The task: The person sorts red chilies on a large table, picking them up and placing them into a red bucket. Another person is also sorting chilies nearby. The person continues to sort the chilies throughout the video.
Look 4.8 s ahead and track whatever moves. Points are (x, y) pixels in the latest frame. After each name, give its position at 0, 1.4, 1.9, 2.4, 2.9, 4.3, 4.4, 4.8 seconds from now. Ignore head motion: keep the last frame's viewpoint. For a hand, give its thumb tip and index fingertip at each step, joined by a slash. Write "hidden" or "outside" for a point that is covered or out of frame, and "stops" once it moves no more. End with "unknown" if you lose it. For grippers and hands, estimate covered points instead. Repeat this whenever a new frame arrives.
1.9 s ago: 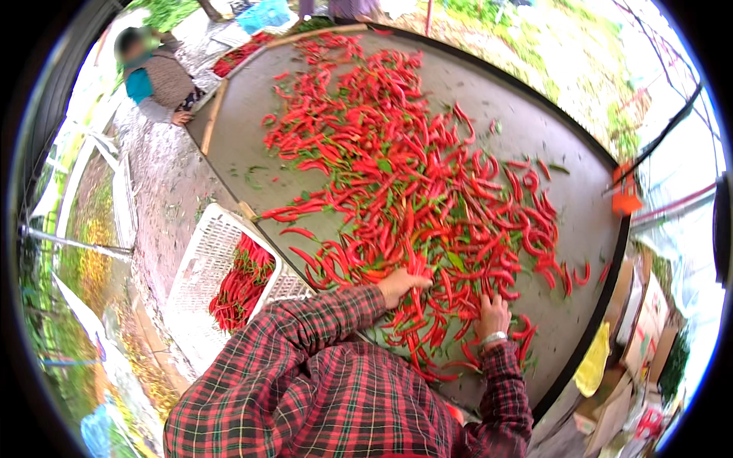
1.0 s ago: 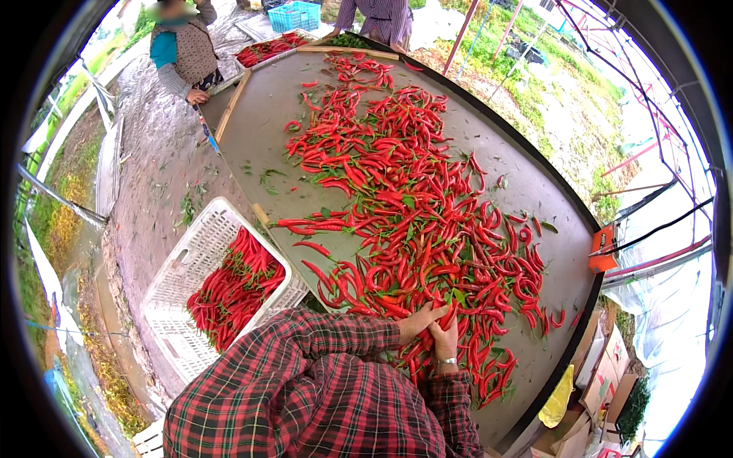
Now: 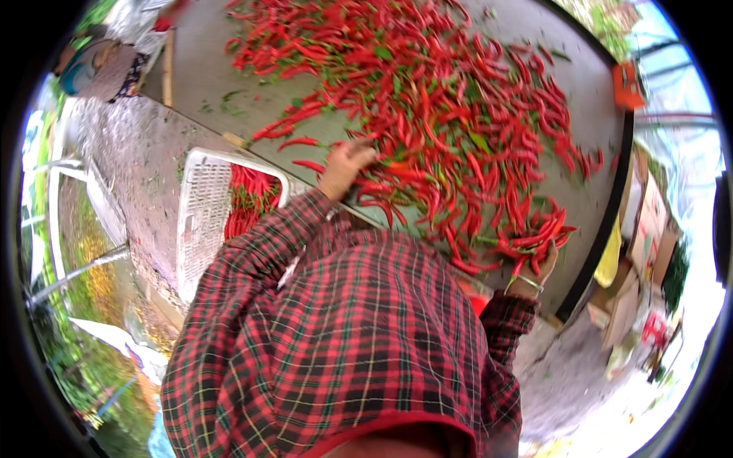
bunch of red chilies: hidden hidden hidden (388, 36) (410, 41) (515, 181) (512, 186) (551, 243)
left hand: (375, 154)/(374, 142) (447, 181)/(457, 157) (371, 46)/(338, 25) (354, 17)/outside (395, 34)/(386, 26) (526, 139)/(527, 140) (517, 126)/(518, 130) (499, 105)/(512, 105)
right hand: (552, 244)/(548, 229) (525, 308)/(531, 307) (540, 238)/(553, 228) (523, 114)/(530, 109) (425, 42)/(436, 39) (558, 211)/(553, 200) (561, 223)/(556, 213) (575, 254)/(572, 241)

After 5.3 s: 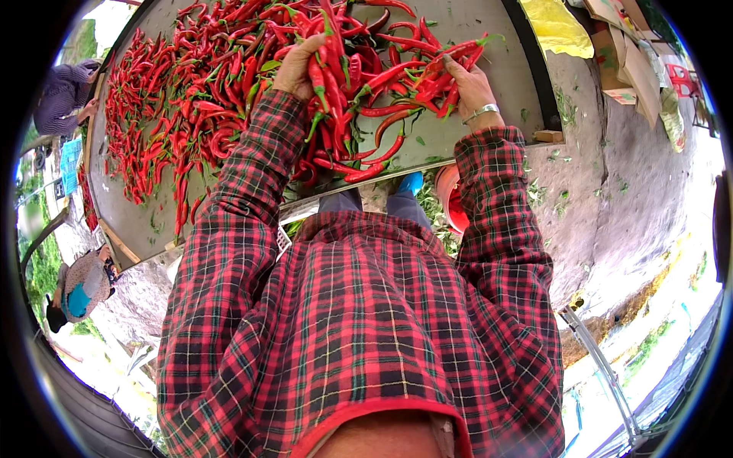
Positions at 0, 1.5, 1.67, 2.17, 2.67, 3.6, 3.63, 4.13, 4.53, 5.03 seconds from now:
bunch of red chilies: (444, 76) (363, 52) (369, 49) (409, 44) (470, 96) hidden hidden hidden hidden hidden
orange-red chili: hidden hidden hidden hidden (335, 89) (293, 144) (292, 145) (313, 210) hidden hidden
left hand: (321, 36)/(329, 36) (321, 35)/(348, 29) (318, 37)/(355, 33) (383, 84)/(367, 60) (346, 112)/(354, 92) (313, 144)/(316, 141) (312, 144)/(315, 140) (320, 212)/(319, 209) (291, 197)/(277, 177) (289, 132)/(267, 101)
right hand: (448, 53)/(444, 53) (355, 78)/(368, 47) (367, 72)/(375, 45) (394, 63)/(413, 43) (481, 89)/(476, 76) (492, 148)/(498, 131) (479, 138)/(483, 120) (418, 90)/(411, 77) (365, 92)/(353, 86) (351, 51)/(341, 43)

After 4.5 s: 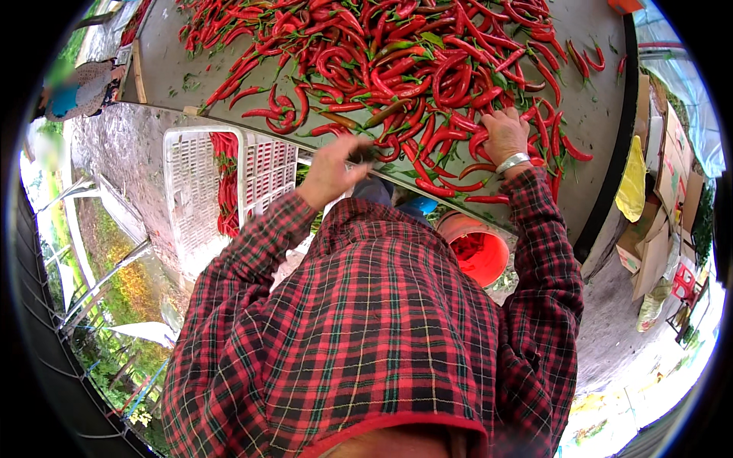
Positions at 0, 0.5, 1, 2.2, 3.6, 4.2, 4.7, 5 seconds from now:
bunch of red chilies: hidden (535, 88) (499, 49) (374, 10) (540, 155) (535, 197) (519, 308) (504, 281)
left hand: (368, 169)/(369, 142) (406, 109)/(410, 67) (326, 30)/(322, 24) (357, 25)/outside (509, 93)/(516, 102) (552, 203)/(554, 203) (503, 319)/(522, 301) (492, 291)/(511, 271)
right hand: (489, 133)/(484, 119) (529, 110)/(527, 96) (495, 37)/(486, 22) (374, 11)/outside (575, 182)/(580, 166) (526, 201)/(551, 193) (496, 305)/(513, 307) (496, 300)/(514, 301)

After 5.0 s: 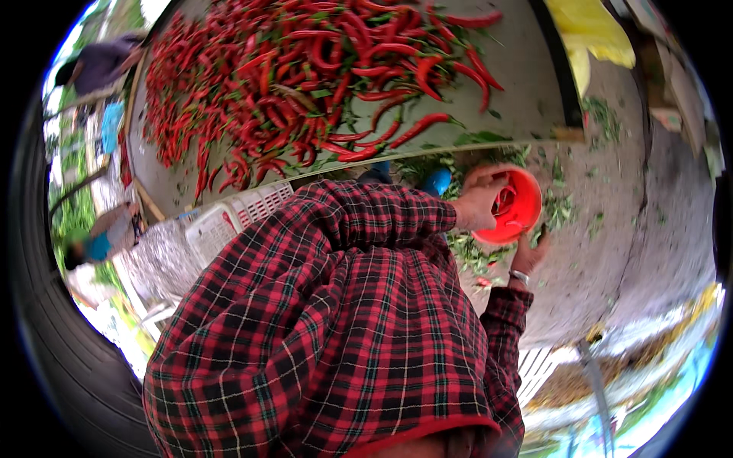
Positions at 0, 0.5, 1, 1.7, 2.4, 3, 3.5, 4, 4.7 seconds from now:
bunch of red and orange chilies: hidden hidden hidden hidden (397, 9) (299, 75) (337, 42) (447, 78) (529, 225)
left hand: (495, 220)/(507, 187) (287, 116)/(261, 92) (282, 76)/(265, 52) (279, 46)/(272, 39) (246, 58)/(254, 51) (275, 61)/(288, 52) (291, 42)/(334, 43) (294, 67)/(322, 64) (498, 236)/(505, 218)
right hand: (523, 230)/(544, 221) (363, 92)/(360, 64) (373, 43)/(362, 18) (353, 19)/(325, 5) (403, 21)/(403, 4) (317, 61)/(318, 43) (344, 65)/(353, 36) (454, 74)/(452, 56) (519, 223)/(528, 213)

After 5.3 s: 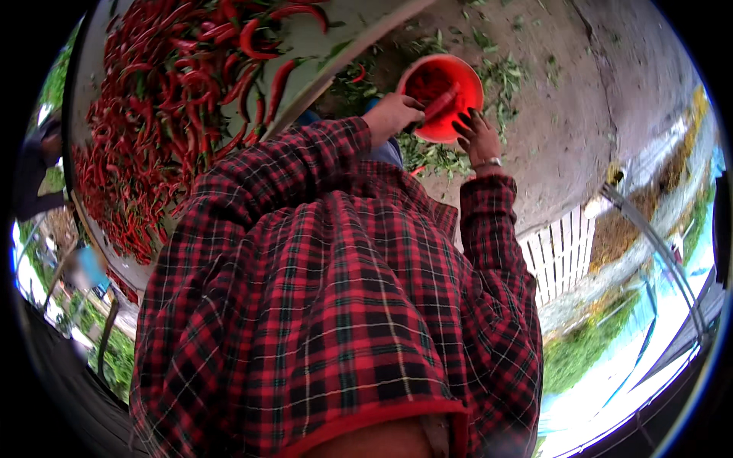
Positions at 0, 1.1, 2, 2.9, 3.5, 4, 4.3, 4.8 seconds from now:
left hand: (426, 119)/(427, 114) (204, 148)/(198, 144) (179, 195)/(176, 190) (202, 166)/(178, 183) (200, 164)/(178, 186) stops
right hand: (473, 113)/(467, 109) (223, 76)/(219, 70) (183, 127)/(184, 115) (179, 16)/outside (182, 21)/(163, 9) (180, 16)/(170, 12) (182, 32)/(171, 27) (206, 53)/(193, 51)

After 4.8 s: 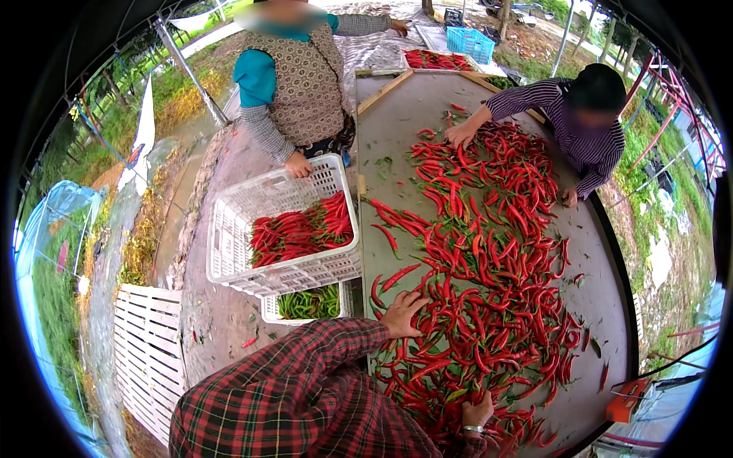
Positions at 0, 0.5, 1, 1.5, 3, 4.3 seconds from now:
bunch of red chilies: hidden hidden (484, 402) (475, 441) outside (454, 402)
left hand: (421, 334)/(427, 299) (420, 336)/(430, 300) (412, 322)/(426, 298) (410, 308)/(422, 285) (415, 410)/(449, 399) (439, 417)/(473, 400)
right hand: (467, 403)/(479, 396) (463, 398)/(480, 392) (480, 401)/(494, 395) (505, 433)/(508, 428) outside (462, 421)/(473, 416)

